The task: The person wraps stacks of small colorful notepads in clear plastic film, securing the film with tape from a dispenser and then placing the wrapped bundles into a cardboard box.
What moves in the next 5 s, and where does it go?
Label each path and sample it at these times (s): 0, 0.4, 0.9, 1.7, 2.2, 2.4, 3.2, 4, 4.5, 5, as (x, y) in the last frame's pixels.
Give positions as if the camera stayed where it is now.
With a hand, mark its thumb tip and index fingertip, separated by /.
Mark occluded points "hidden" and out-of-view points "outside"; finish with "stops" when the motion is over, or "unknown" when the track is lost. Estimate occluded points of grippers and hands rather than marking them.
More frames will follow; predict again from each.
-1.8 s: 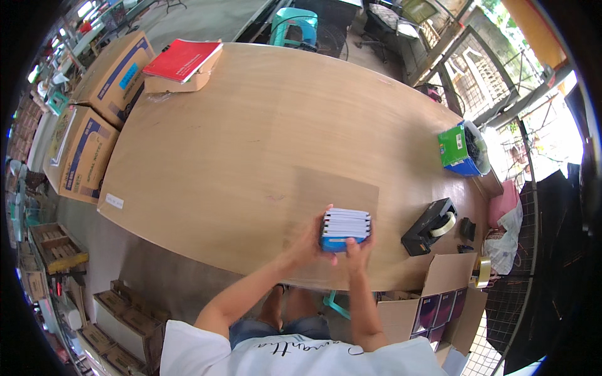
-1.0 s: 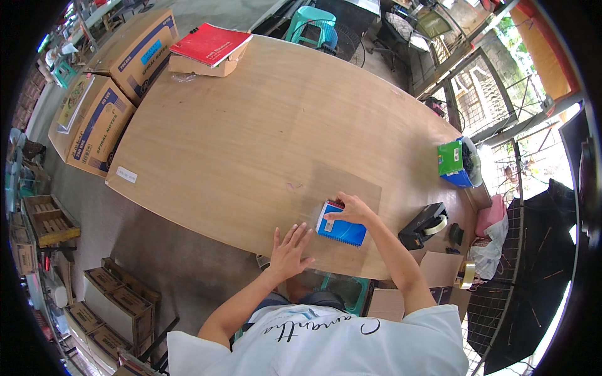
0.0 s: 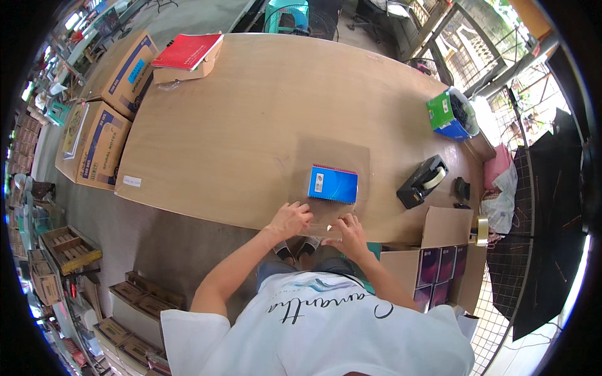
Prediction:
clear plastic film sheet: (329, 193) (331, 188) (334, 187) (332, 178) (334, 176) (333, 178) (331, 177) (330, 178) (333, 185) (335, 186)
left hand: (309, 222)/(307, 219) (318, 223)/(312, 218) (319, 222)/(307, 211) (299, 198)/(302, 192) (339, 224)/(348, 199) (335, 227)/(346, 201) (334, 227)/(346, 203) (339, 226)/(344, 194) (342, 220)/(333, 182) (320, 221)/(322, 201)
right hand: (325, 241)/(333, 224) (344, 223)/(343, 220) (333, 253)/(334, 242) (358, 214)/(358, 207) (366, 186)/(368, 188) (346, 163)/(349, 167) (349, 153)/(351, 152) (335, 185)/(330, 183) (335, 190)/(334, 189) (333, 204)/(333, 187)

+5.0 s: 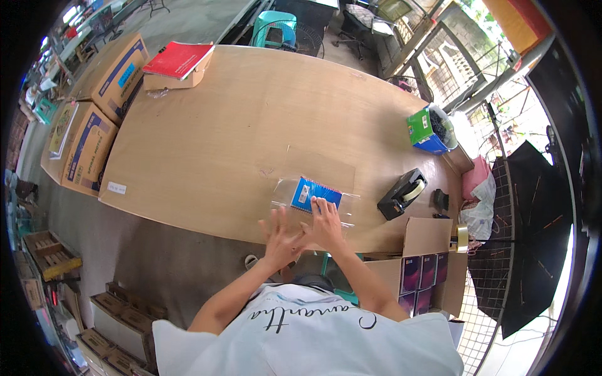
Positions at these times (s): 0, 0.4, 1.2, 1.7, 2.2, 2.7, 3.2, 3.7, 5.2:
clear plastic film sheet: (316, 198) (315, 197) (319, 198) (318, 198) (316, 197) (313, 199) (322, 211) stops
left hand: (302, 233)/(304, 213) (283, 190)/(291, 181) (300, 212)/(307, 203) (300, 211)/(307, 202) (306, 218)/(315, 202) (301, 219)/(300, 214) (321, 230)/(299, 194) (286, 216)/(311, 208) (319, 209)/(318, 192)
right hand: (315, 216)/(315, 199) (313, 216)/(314, 198) (404, 203)/(402, 206) (377, 210)/(377, 211) (318, 209)/(344, 183) (315, 196)/(329, 162) (313, 222)/(336, 192) (341, 213)/(338, 207) (330, 211)/(327, 206)

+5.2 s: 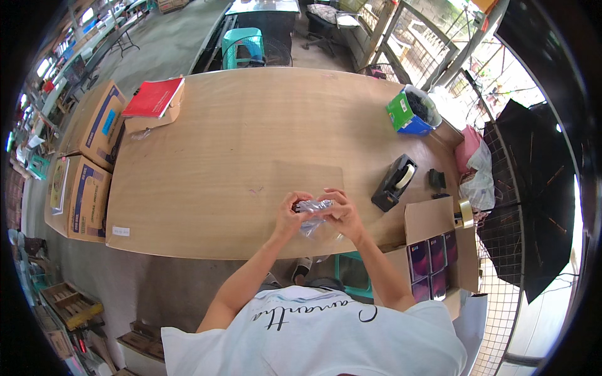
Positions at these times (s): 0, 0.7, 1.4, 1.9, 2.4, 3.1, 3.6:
left hand: (312, 215)/(307, 199) (311, 214)/(309, 214) (312, 217)/(317, 180) (298, 227)/(292, 197) (291, 210)/(287, 169) (310, 237)/(293, 211) (296, 243)/(314, 218)
right hand: (322, 216)/(317, 211) (375, 205)/(372, 208) (313, 220)/(316, 227) (315, 228)/(326, 199) (344, 208)/(354, 184) (329, 227)/(323, 211) (311, 210)/(304, 194)

